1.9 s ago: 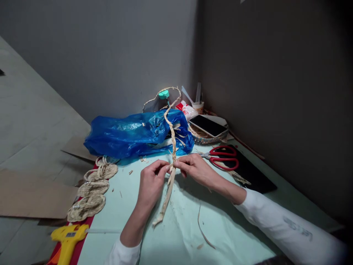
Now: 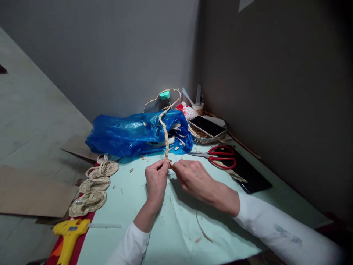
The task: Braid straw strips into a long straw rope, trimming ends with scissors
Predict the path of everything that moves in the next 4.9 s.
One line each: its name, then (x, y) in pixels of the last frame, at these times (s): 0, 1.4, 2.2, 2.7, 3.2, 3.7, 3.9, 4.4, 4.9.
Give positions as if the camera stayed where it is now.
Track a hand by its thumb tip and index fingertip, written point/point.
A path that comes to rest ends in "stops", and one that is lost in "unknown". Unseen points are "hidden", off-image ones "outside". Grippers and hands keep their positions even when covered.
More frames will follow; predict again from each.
braided straw rope: (167, 141) (176, 141) (180, 140) (177, 141) (182, 138) (175, 140) (176, 140) (169, 141) (183, 142)
left hand: (170, 161)/(172, 168) (179, 163)/(172, 161) (172, 164)/(169, 168) (178, 171)/(182, 175) (180, 168)/(183, 162) (176, 163)/(177, 168) (172, 162)/(175, 166) (175, 162)/(175, 163) (189, 169)/(191, 173)
right hand: (182, 173)/(176, 171) (173, 166)/(176, 172) (175, 161)/(183, 173) (175, 160)/(183, 171) (180, 154)/(182, 163) (178, 166)/(175, 163) (184, 167)/(180, 168) (171, 182)/(170, 182) (180, 149)/(182, 151)

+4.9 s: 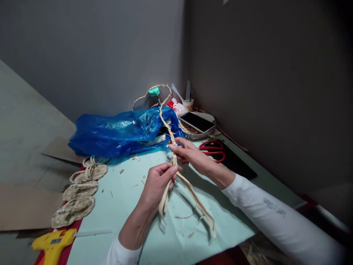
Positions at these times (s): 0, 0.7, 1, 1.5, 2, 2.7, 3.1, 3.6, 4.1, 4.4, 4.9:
braided straw rope: (173, 138) (176, 136) (166, 137) (157, 139) (160, 136) (164, 132) (156, 136) (156, 137) (155, 136) (152, 137) (170, 138)
left hand: (179, 166)/(182, 169) (177, 167)/(179, 173) (170, 163)/(171, 169) (162, 161)/(157, 155) (159, 162)/(162, 161) (177, 170)/(179, 161) (163, 158)/(167, 158) (163, 162)/(165, 167) (160, 161)/(162, 167) (162, 161)/(160, 166) (174, 166)/(173, 173)
right hand: (169, 146)/(172, 148) (174, 136)/(174, 145) (167, 152)/(169, 161) (163, 162)/(163, 172) (165, 157)/(166, 168) (170, 151)/(169, 159) (164, 160)/(159, 164) (166, 162)/(164, 164) (166, 164)/(168, 168) (163, 179)/(159, 176) (166, 147)/(169, 157)

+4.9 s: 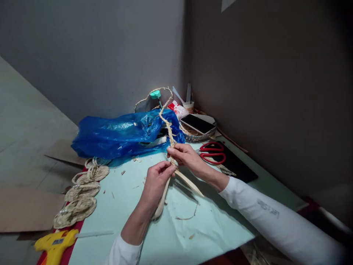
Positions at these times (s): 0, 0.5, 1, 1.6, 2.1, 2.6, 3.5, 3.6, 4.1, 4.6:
braided straw rope: (172, 140) (173, 138) (163, 136) (160, 138) (157, 139) (143, 135) (135, 138) (135, 138) (143, 137) (142, 139)
red-handled scissors: (210, 152) (210, 152) (210, 152) (210, 152) (210, 152) (198, 152) (174, 150) (169, 154) (167, 163) (171, 167)
left hand: (176, 167)/(174, 174) (170, 165)/(170, 169) (161, 160)/(156, 158) (165, 162)/(162, 164) (163, 162)/(161, 162) (152, 157)/(151, 158) (148, 159)/(147, 157) (148, 160)/(146, 158) (159, 164)/(157, 159) (164, 165)/(161, 159)
right hand: (167, 148)/(171, 158) (167, 148)/(167, 159) (162, 161)/(161, 166) (166, 161)/(167, 167) (171, 156)/(170, 156) (204, 154)/(201, 150) (178, 150)/(171, 146) (174, 162)/(167, 146) (169, 172)/(165, 162) (172, 170)/(167, 163)

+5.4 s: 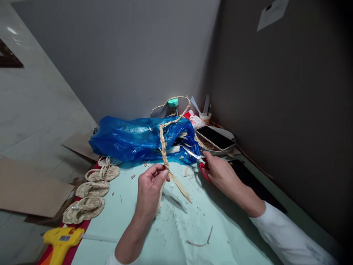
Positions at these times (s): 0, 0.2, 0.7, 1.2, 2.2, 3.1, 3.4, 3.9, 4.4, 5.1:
braided straw rope: (163, 146) (165, 147) (189, 147) (197, 148) (188, 144) (176, 148) (167, 148) (195, 149) (192, 146) (183, 146)
left hand: (170, 169)/(169, 171) (170, 169)/(170, 173) (186, 180)/(187, 182) (187, 177)/(191, 184) (184, 182)/(190, 179) (177, 173)/(180, 179) (178, 171)/(178, 173) (196, 185)/(197, 191) (183, 174)/(185, 176) (175, 174)/(178, 176)
right hand: (204, 167)/(203, 161) (205, 169)/(203, 164) (187, 164)/(187, 171) (190, 155)/(190, 164) (185, 164)/(179, 173) (189, 180)/(185, 178) (180, 195)/(174, 192) (192, 158)/(192, 167) (186, 160)/(184, 161) (179, 172)/(181, 178)

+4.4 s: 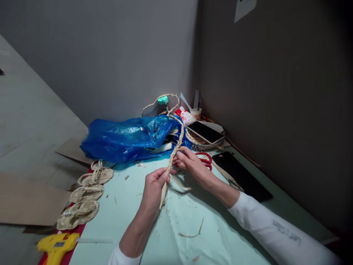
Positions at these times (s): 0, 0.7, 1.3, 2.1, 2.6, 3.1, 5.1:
braided straw rope: (180, 142) (171, 142) (173, 139) (177, 141) (170, 141) (179, 144) (147, 138)
left hand: (172, 170)/(175, 172) (164, 171)/(168, 173) (172, 179)/(177, 168) (166, 171)/(170, 175) (169, 172)/(169, 175) (177, 181)/(182, 190) (156, 165)/(158, 174)
right hand: (174, 156)/(173, 157) (168, 169)/(170, 174) (172, 163)/(174, 167) (174, 170)/(175, 173) (169, 186)/(168, 188) (170, 110)/(173, 114) (169, 102)/(166, 96)

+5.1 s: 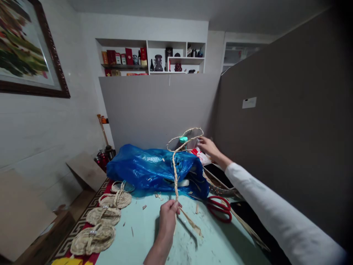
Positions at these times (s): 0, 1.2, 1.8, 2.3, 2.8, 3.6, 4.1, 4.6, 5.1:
braided straw rope: (175, 171) (190, 176) (187, 177) (184, 180) (182, 181) (188, 184) (185, 184) (188, 182) (190, 181)
left hand: (180, 199)/(180, 209) (190, 207)/(190, 211) (198, 217)/(203, 219) (191, 209)/(192, 218) (188, 212)/(189, 223) (196, 216)/(194, 217) (192, 216)/(190, 208) (188, 215)/(192, 216) (196, 214)/(199, 215)
right hand: (197, 145)/(194, 140) (196, 203)/(193, 212) (194, 206)/(193, 211) (193, 212)/(188, 216) (197, 227)/(191, 223) (191, 215)/(188, 217) (192, 214)/(193, 225) (193, 208)/(192, 217) (195, 207)/(197, 217)

